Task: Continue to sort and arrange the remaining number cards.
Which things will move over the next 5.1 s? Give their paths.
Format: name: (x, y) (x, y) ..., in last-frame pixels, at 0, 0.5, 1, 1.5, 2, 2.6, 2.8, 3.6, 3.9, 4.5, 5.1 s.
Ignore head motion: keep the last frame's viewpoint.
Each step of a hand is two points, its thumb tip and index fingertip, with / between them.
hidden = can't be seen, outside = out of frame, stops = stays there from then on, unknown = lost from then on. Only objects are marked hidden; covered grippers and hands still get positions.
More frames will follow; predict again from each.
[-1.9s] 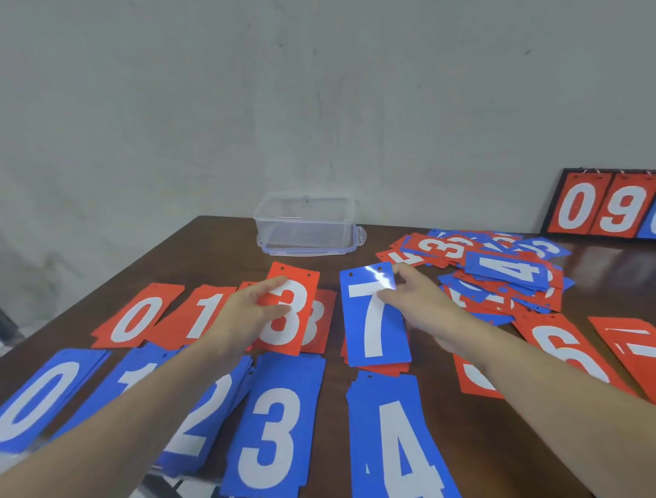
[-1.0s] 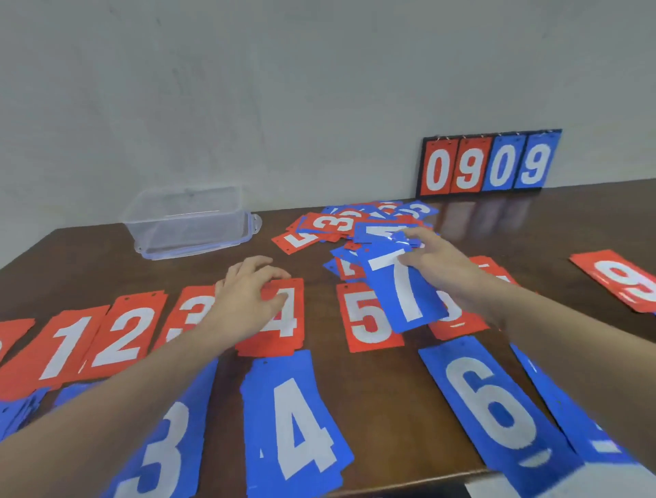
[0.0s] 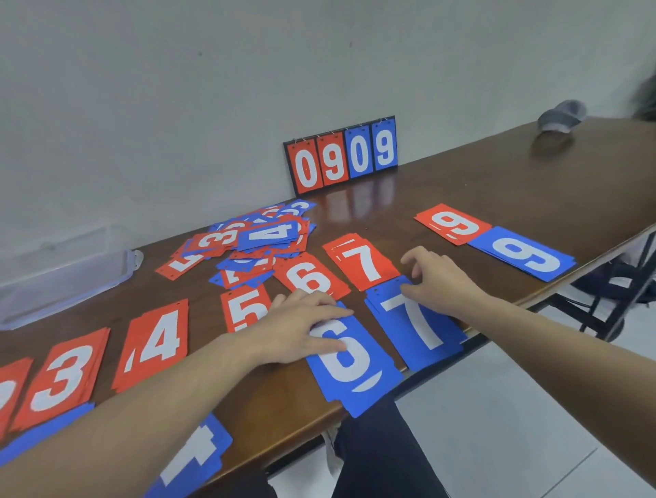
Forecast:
red number 3 card: (213, 241) (213, 241) (213, 241) (213, 241) (222, 247) (217, 240) (216, 234) (208, 276) (154, 320) (70, 372) (68, 368)
blue number 4 card: (269, 235) (269, 235) (269, 235) (269, 235) (274, 227) (272, 221) (270, 209) (282, 259) (259, 279) (187, 320) (284, 286)
left hand: (346, 340)/(352, 307) (295, 278)/(300, 269) (222, 254)/(226, 248) (216, 247)/(213, 256) (226, 249)/(208, 237) (216, 244)/(205, 229) (212, 241)/(203, 223) (190, 269)/(185, 249) (132, 316)/(128, 282) (26, 368)/(37, 324) (150, 316)/(157, 295)
right hand: (401, 284)/(402, 262) (347, 254)/(343, 244) (287, 235)/(280, 228) (260, 241)/(257, 231) (269, 228)/(277, 210) (275, 215)/(277, 214) (273, 200)/(274, 198) (275, 250)/(277, 215) (250, 257)/(247, 235) (169, 291)/(165, 274) (267, 264)/(257, 243)

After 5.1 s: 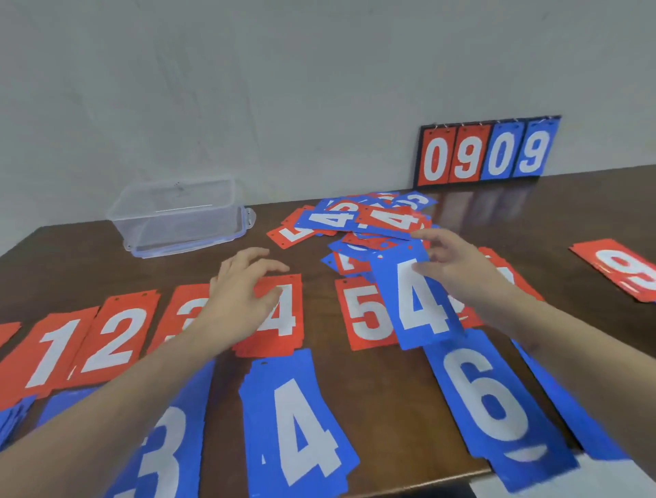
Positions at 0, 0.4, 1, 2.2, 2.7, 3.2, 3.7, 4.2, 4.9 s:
blue number 4 card: (416, 294) (445, 326) (302, 396) (289, 400) stops
blue number 4 card: (328, 220) (328, 220) (328, 220) (328, 220) (328, 220) (328, 226) (317, 217) (319, 213) (257, 274)
red number 4 card: (393, 219) (393, 219) (393, 219) (393, 219) (393, 219) (387, 212) (388, 211) (376, 201) (350, 254)
left hand: (279, 288)/(290, 268) (342, 305)/(358, 289) (234, 338)/(249, 327) (322, 246)/(322, 226) (329, 230)/(329, 228) (335, 235)/(315, 211) (321, 230)/(307, 208) (320, 231)/(315, 200) (251, 278)/(243, 232)
right hand: (410, 266)/(405, 240) (449, 291)/(455, 274) (297, 355)/(296, 331) (401, 231)/(391, 225) (385, 219)/(382, 213) (385, 217)/(388, 196) (391, 212)/(389, 194) (387, 196)/(374, 187) (355, 249)/(360, 202)

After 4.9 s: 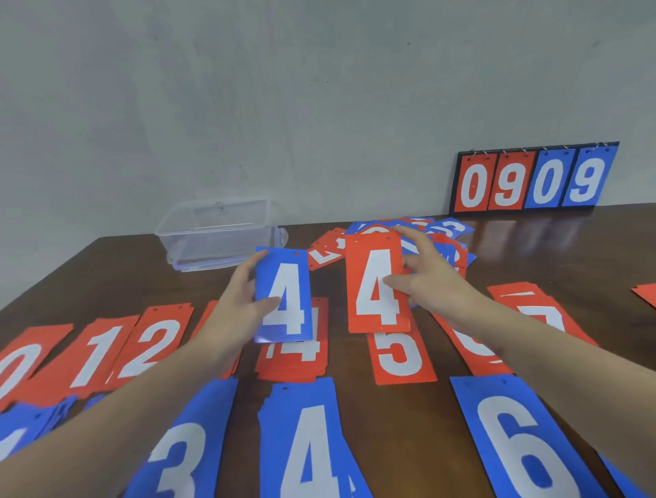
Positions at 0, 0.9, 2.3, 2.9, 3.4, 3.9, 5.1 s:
blue number 4 card: (283, 296) (215, 365) (307, 441) stops
red number 4 card: (376, 282) (328, 338) (303, 326) (303, 335) stops
red number 1 card: hidden (357, 245) (357, 245) (357, 245) (357, 245) (352, 252) (322, 273)
blue number 7 card: hidden (411, 250) (411, 250) (411, 250) (411, 250) (424, 248) (384, 264)
left hand: (276, 300)/(272, 255) (205, 367)/(198, 300) (269, 325)/(270, 306) (334, 277)/(332, 256) (363, 251)/(351, 231) (364, 259)/(344, 241) (323, 291)/(319, 247)
right hand: (382, 278)/(390, 230) (338, 301)/(337, 278) (312, 303)/(312, 280) (405, 261)/(395, 255) (408, 255)/(413, 246) (428, 249)/(434, 225) (384, 265)/(393, 244)

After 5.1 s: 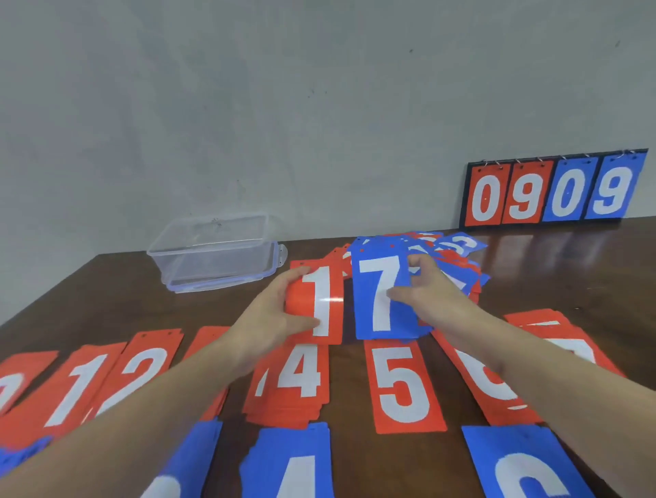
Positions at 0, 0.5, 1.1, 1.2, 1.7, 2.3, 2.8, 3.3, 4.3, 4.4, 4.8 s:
red number 1 card: (316, 301) (136, 369) (44, 382) (46, 400) stops
blue number 7 card: (384, 292) (253, 339) (182, 351) (190, 346) (228, 355) (382, 363) (584, 431) outside stops
left hand: (318, 321)/(313, 271) (134, 383)/(143, 332) (32, 388)/(55, 345) (51, 387)/(72, 351) (108, 375)/(118, 358) (281, 377)/(295, 361) (422, 425)/(433, 415) (520, 441)/(535, 426) (381, 297)/(383, 270) (373, 283)/(371, 260) (366, 269)/(351, 251)
right hand: (386, 290)/(396, 267) (261, 342)/(266, 273) (186, 331)/(196, 293) (192, 327)/(202, 290) (226, 318)/(230, 302) (380, 325)/(379, 309) (600, 389)/(560, 352) outside (490, 302)/(478, 300) (474, 291)/(461, 286) (429, 267)/(430, 253)

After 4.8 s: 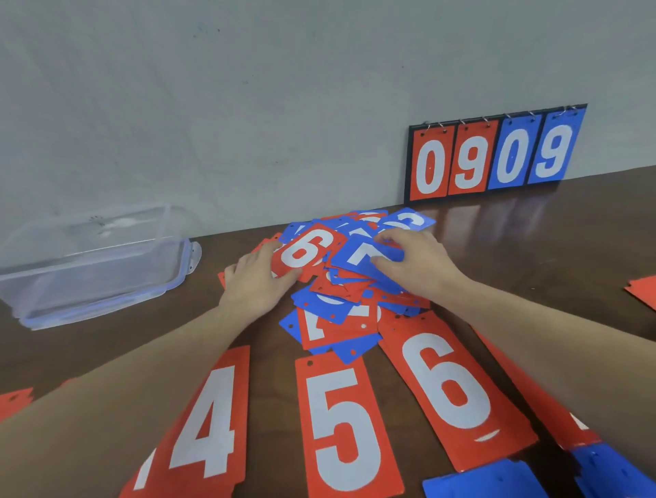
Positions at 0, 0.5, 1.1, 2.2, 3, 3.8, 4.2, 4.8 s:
blue number 7 card: (369, 258) (373, 253) (387, 237) (462, 357) outside outside stops
red number 9 card: (305, 251) (297, 245) (286, 226) (301, 371) (418, 417) (590, 305) (638, 305) outside
left hand: (300, 265)/(282, 243) (288, 271)/(280, 240) (268, 246)/(255, 237) (246, 396)/(257, 364) (444, 431)/(442, 390) (646, 296)/(620, 273) outside (566, 295)/(571, 287)
right hand: (373, 255)/(375, 238) (367, 264)/(377, 222) (399, 217)/(391, 206) (486, 361)/(491, 293) outside outside outside (643, 323)/(631, 309)

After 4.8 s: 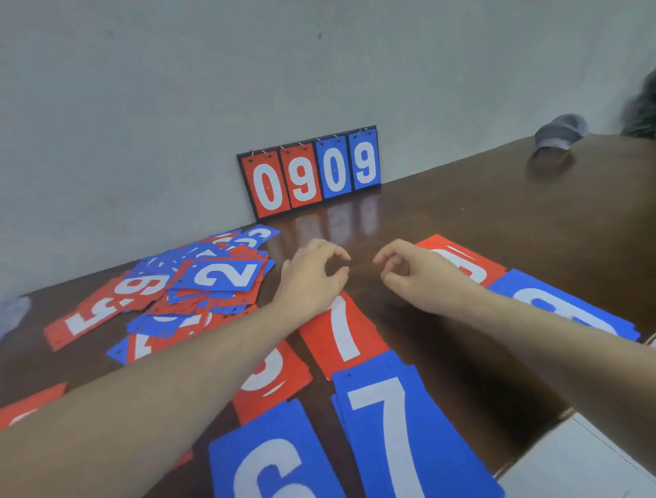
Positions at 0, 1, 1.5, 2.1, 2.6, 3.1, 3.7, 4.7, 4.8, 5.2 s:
red number 9 card: (139, 286) (139, 286) (128, 299) (117, 290) (107, 293) (103, 341) (135, 379) outside outside hidden
blue number 2 card: (220, 275) (220, 275) (204, 269) (202, 266) (203, 248) (211, 296) (296, 333) outside outside outside
left hand: (344, 267)/(348, 259) (116, 303)/(126, 290) (126, 307)/(110, 293) (106, 303)/(83, 280) (92, 321)/(79, 281) (76, 374)/(67, 316) (111, 417)/(99, 339) outside outside unknown
right hand: (385, 274)/(375, 265) (206, 281)/(208, 274) (190, 277)/(201, 257) (191, 279)/(202, 239) (208, 245)/(206, 225) (209, 273)/(211, 286) (299, 337)/(300, 266) outside outside outside

